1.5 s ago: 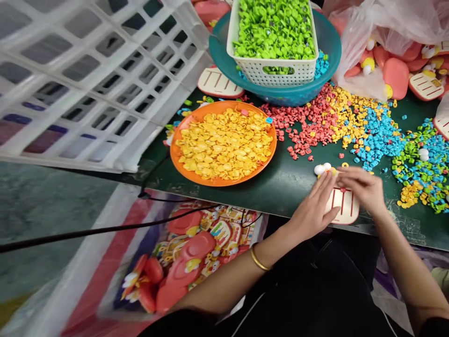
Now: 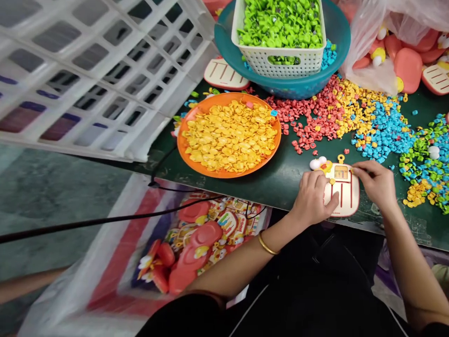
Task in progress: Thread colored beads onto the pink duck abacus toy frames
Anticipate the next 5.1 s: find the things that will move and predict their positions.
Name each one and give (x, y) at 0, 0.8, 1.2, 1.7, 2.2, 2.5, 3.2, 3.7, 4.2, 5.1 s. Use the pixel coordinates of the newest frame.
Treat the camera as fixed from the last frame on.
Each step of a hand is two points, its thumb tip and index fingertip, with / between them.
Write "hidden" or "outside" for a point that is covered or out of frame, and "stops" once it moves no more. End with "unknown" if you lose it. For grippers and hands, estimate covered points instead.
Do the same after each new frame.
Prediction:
left hand: (337, 194)/(331, 183) (339, 196)/(343, 186) (338, 194)/(340, 181) (338, 192)/(338, 185) (339, 194)/(337, 190) (340, 198)/(349, 187) (342, 199)/(336, 187) (348, 198)/(350, 183) (346, 196)/(346, 183) (348, 196)/(360, 185)
right hand: (355, 165)/(349, 165) (374, 170)/(371, 169) (354, 177)/(345, 176) (362, 153)/(355, 152) (361, 165)/(357, 164) (355, 172)/(347, 171) (355, 188)/(343, 184) (370, 163)/(366, 162) (363, 174)/(358, 173) (375, 166)/(370, 164)

